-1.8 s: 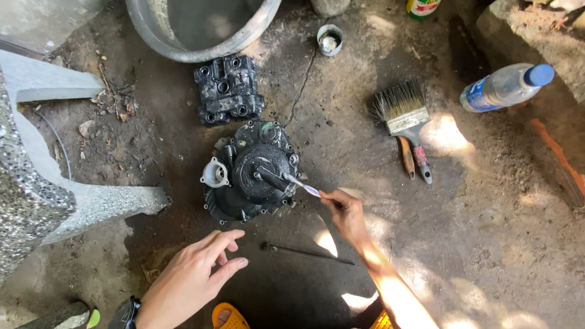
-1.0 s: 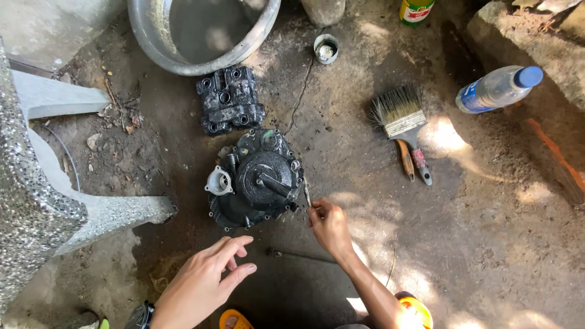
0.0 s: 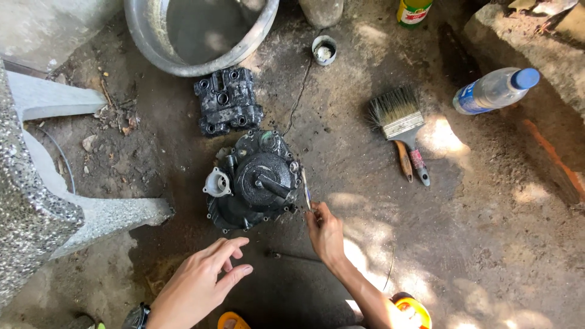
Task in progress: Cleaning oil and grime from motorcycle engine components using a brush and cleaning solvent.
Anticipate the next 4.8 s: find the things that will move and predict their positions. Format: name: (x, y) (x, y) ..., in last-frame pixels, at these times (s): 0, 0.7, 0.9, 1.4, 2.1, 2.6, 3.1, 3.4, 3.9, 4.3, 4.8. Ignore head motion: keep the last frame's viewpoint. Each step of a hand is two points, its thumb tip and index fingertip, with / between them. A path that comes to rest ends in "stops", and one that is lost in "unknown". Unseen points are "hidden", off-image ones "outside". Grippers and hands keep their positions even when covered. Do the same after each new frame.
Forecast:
white and purple toothbrush: (307, 195) (307, 167) (310, 159) (310, 157) (315, 168) (345, 78) (339, 56) (343, 53) (349, 134) (295, 205) (296, 209)
left hand: (250, 269)/(249, 238) (251, 269)/(248, 240) (249, 268)/(245, 240) (249, 265)/(247, 237) (246, 264)/(245, 238) (251, 267)/(248, 237) (254, 270)/(253, 239) (245, 266)/(240, 232) (188, 243)/(182, 220) (174, 289)/(170, 251) (184, 302)/(179, 265)
right hand: (309, 211)/(311, 204) (325, 172)/(320, 168) (328, 160)/(324, 158) (326, 166)/(322, 162) (331, 176)/(328, 171) (356, 90)/(356, 87) (351, 54)/(347, 52) (355, 55)/(352, 50) (361, 143)/(362, 145) (312, 219)/(308, 210) (312, 227)/(312, 223)

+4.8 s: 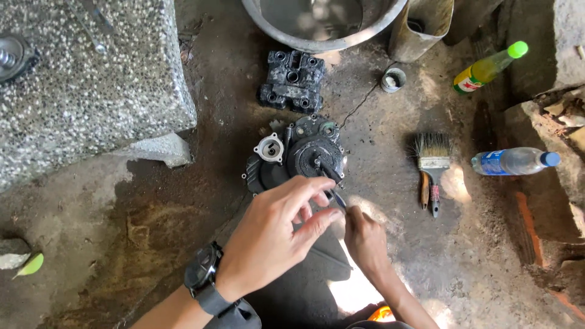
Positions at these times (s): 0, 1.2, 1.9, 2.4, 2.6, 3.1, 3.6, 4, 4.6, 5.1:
white and purple toothbrush: (335, 195) (309, 166) (324, 188) (321, 205) (319, 205) (324, 210) (338, 202) (342, 201) (387, 189) (374, 199)
left hand: (335, 216)/(330, 184) (327, 207)/(323, 175) (321, 196)/(318, 164) (314, 194)/(312, 163) (316, 195)/(314, 166) (327, 200)/(327, 171) (330, 205)/(330, 177) (324, 201)/(325, 175) (309, 180)/(304, 161) (315, 225)/(307, 197)
right hand: (347, 214)/(347, 210) (323, 200)/(324, 185) (329, 204)/(326, 193) (330, 221)/(327, 207) (328, 222)/(324, 209) (326, 224)/(324, 213) (356, 217)/(349, 207) (361, 218)/(353, 206) (400, 210)/(402, 201) (388, 216)/(388, 208)

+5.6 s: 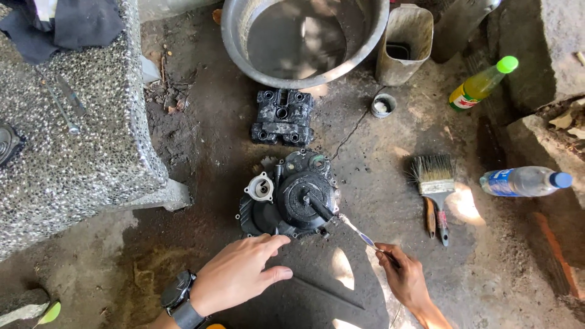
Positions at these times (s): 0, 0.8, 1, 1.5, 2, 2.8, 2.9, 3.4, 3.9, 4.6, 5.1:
white and purple toothbrush: (363, 237) (392, 104) (386, 104) (396, 127) (331, 218) (319, 226) (329, 231) (317, 217) (306, 205) (332, 157) (331, 159)
left hand: (289, 274)/(283, 239) (278, 277)/(274, 246) (276, 282)/(277, 247) (281, 267)/(275, 230) (280, 245)/(272, 215) (280, 266)/(272, 231) (276, 265)/(269, 231) (275, 259)/(268, 228) (259, 255)/(256, 226) (244, 253)/(241, 242) (246, 253)/(242, 243)
right hand: (380, 255)/(380, 245) (399, 111)/(400, 113) (396, 107)/(394, 107) (409, 139)/(410, 132) (348, 237)/(346, 229) (334, 246)/(331, 238) (340, 248)/(338, 240) (317, 229)/(318, 221) (317, 218)/(317, 214) (338, 161)/(339, 159) (341, 164)/(343, 162)

